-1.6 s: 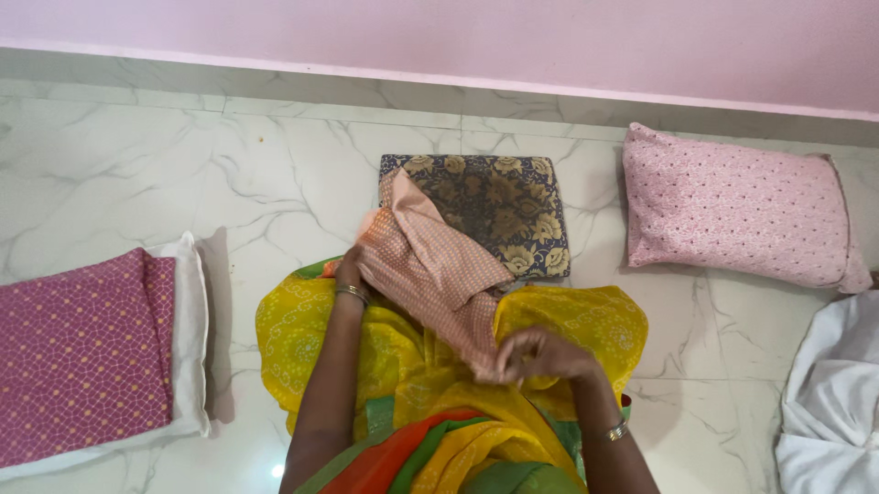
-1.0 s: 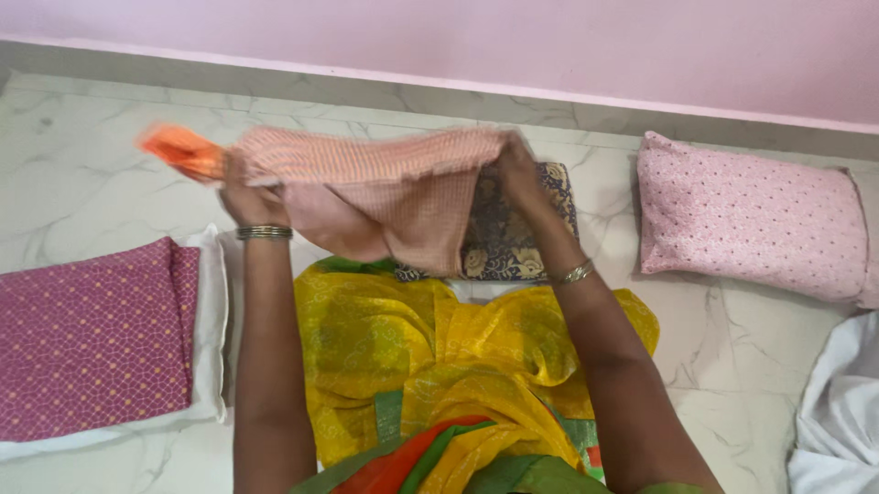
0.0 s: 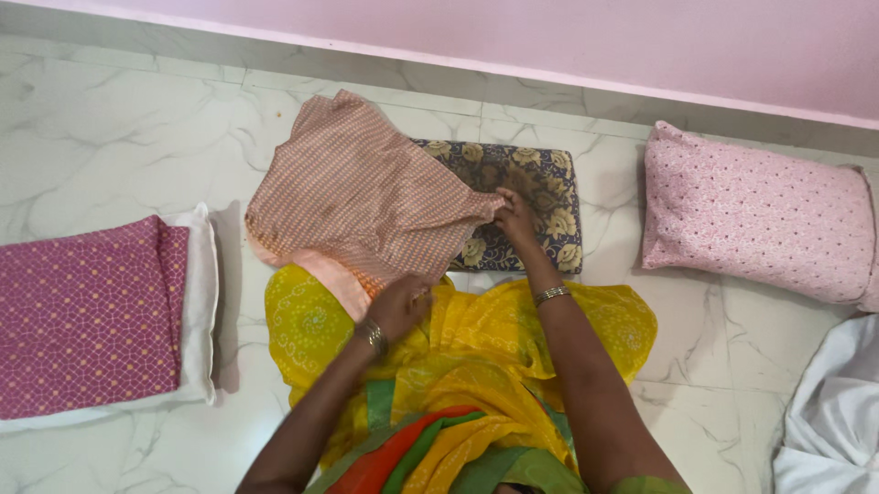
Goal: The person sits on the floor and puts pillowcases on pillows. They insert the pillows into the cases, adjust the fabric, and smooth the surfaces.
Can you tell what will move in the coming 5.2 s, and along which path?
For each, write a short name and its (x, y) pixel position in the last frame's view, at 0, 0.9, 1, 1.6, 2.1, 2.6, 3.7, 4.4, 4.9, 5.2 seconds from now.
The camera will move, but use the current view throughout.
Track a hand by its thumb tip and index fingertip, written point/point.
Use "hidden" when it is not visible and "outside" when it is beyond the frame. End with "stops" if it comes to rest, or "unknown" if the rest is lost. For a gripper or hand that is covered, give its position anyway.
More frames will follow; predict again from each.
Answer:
peach patterned pillowcase: (360, 195) (357, 192) (360, 191) (362, 191) (362, 189) (358, 188) (350, 199) (330, 196) (322, 194) (323, 193)
navy and gold floral pillow: (505, 203) (505, 203) (505, 203) (505, 203) (505, 203) (505, 203) (480, 193) (510, 146) (547, 228) (451, 287)
left hand: (431, 299)/(432, 284) (430, 241)/(425, 240) (431, 242)/(425, 238) (424, 240)/(422, 239) (416, 219)/(414, 219) (454, 244)/(444, 230) (370, 230)/(353, 226) (375, 233)/(368, 224) (367, 222)/(362, 219) (363, 224)/(357, 220)
right hand: (497, 210)/(499, 191) (486, 242)/(491, 229) (486, 244)/(491, 232) (487, 245)/(489, 235) (487, 247)/(489, 239) (483, 249)/(484, 242) (493, 247)/(490, 223) (579, 130)/(591, 124) (668, 172)/(670, 181) (554, 210)/(548, 217)

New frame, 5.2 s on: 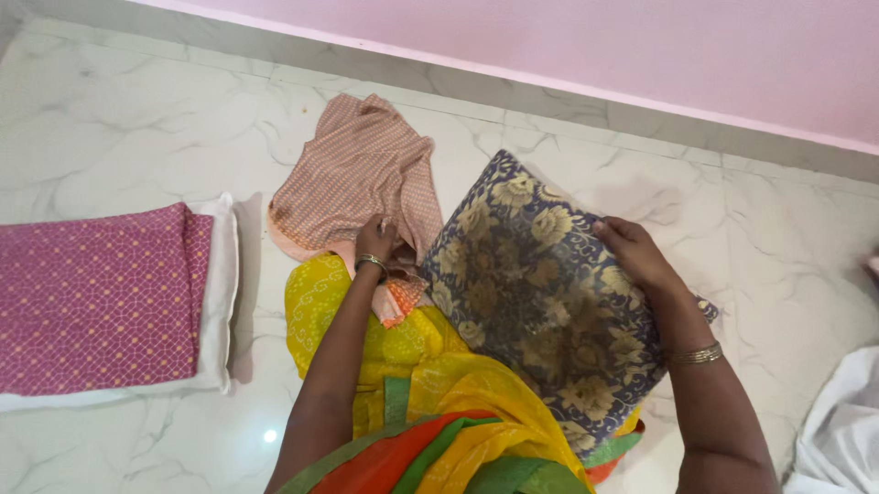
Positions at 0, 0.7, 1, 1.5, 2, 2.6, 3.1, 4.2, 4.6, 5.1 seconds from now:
peach patterned pillowcase: (357, 189) (345, 181) (346, 175) (338, 173) (350, 175) (387, 184) (394, 195) (431, 221) stops
navy and gold floral pillow: (556, 302) (492, 287) (493, 285) (498, 281) (518, 288) (515, 310) (518, 314) (539, 329) (539, 329) (558, 324)
left hand: (394, 223)/(387, 219) (386, 213)/(382, 189) (374, 213)/(374, 195) (427, 148)/(419, 149) (463, 148)/(455, 138) (522, 209)/(529, 200) (482, 219)/(488, 207) (446, 329)/(445, 322) (468, 341)/(466, 331) (457, 314)/(457, 312)
right hand: (596, 226)/(587, 233) (538, 233)/(535, 225) (534, 240)/(534, 224) (533, 243)/(529, 222) (524, 241)/(519, 216) (523, 233)/(534, 208) (520, 214)/(526, 209) (590, 255)/(587, 250) (589, 259)/(595, 259) (486, 347)/(489, 321)

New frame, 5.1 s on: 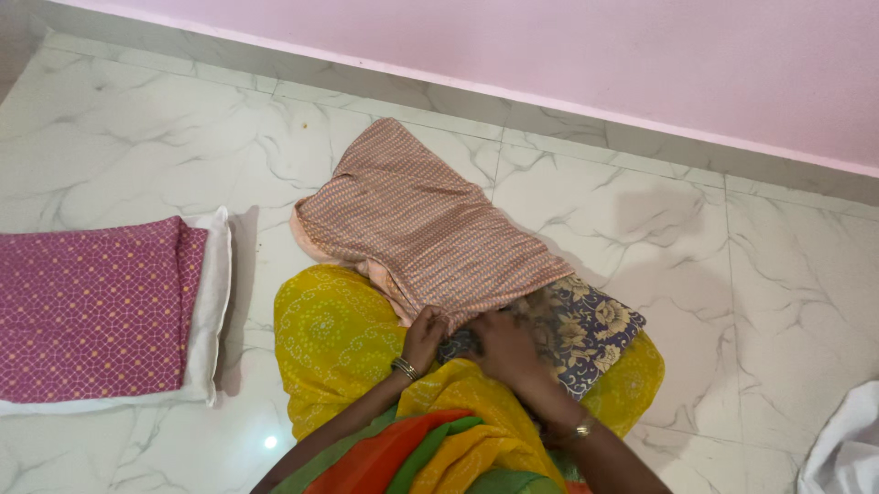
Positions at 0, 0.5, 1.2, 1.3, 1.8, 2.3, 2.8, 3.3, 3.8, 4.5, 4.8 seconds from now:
peach patterned pillowcase: (423, 231) (423, 227) (418, 196) (418, 196) (417, 213) (428, 225) (424, 220) (405, 221) (433, 230) (446, 246) (454, 247)
navy and gold floral pillow: (543, 329) (535, 318) (539, 311) (540, 308) (541, 308) (533, 320) (521, 314) (508, 303) (505, 301) (472, 290) (471, 277)
left hand: (445, 319)/(445, 318) (450, 327)/(453, 322) (437, 292)/(410, 259) (437, 269)/(400, 244) (456, 328)/(459, 329) (459, 360)/(451, 356) (519, 283)/(522, 263) (520, 221)/(518, 217) (741, 372)/(735, 379) (633, 339)/(632, 335) (566, 347)/(570, 330)
right hand: (469, 351)/(473, 326) (429, 344)/(431, 323) (458, 275)/(476, 233) (460, 273)/(483, 223) (465, 271)/(488, 229) (510, 278)/(516, 267) (547, 277)/(561, 280) (527, 273)/(547, 254) (530, 258)/(535, 245) (519, 274)/(527, 260) (514, 290)/(522, 275)

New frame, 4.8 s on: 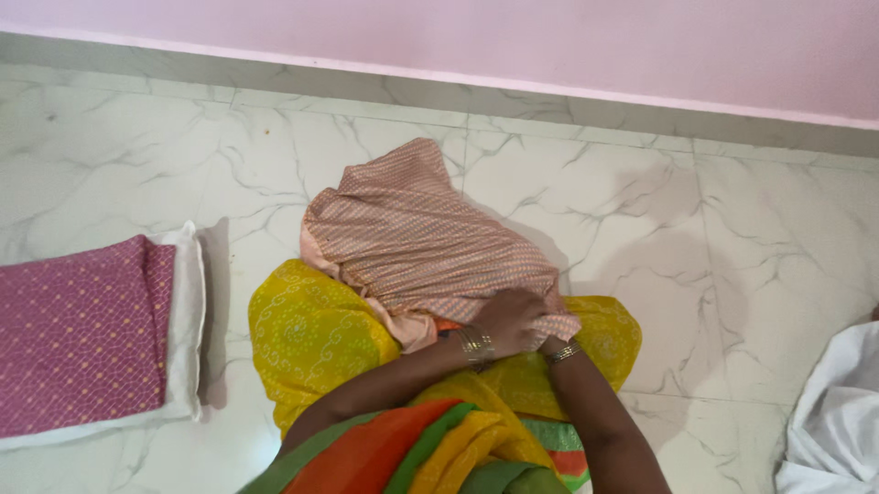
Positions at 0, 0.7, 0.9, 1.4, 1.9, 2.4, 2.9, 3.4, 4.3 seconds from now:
peach patterned pillowcase: (423, 247) (414, 252) (417, 246) (433, 229) (443, 236) (432, 225) (430, 215) (428, 213) (422, 233)
navy and gold floral pillow: (446, 274) (431, 268) (431, 258) (434, 225) (431, 227) (436, 224) (433, 215) (430, 213) (422, 233)
left hand: (541, 337)/(544, 319) (406, 327)/(410, 312) (419, 335)/(421, 322) (448, 358)/(447, 343) (424, 332)/(411, 314) (410, 312)/(404, 285) (429, 336)/(428, 315) (404, 293)/(382, 271) (511, 312)/(502, 312)
right hand: (489, 284)/(497, 268) (405, 331)/(406, 314) (399, 323)/(399, 306) (412, 258)/(414, 243) (469, 315)/(473, 297) (528, 278)/(538, 264) (492, 301)/(487, 299) (519, 253)/(541, 232) (490, 208)/(488, 185)

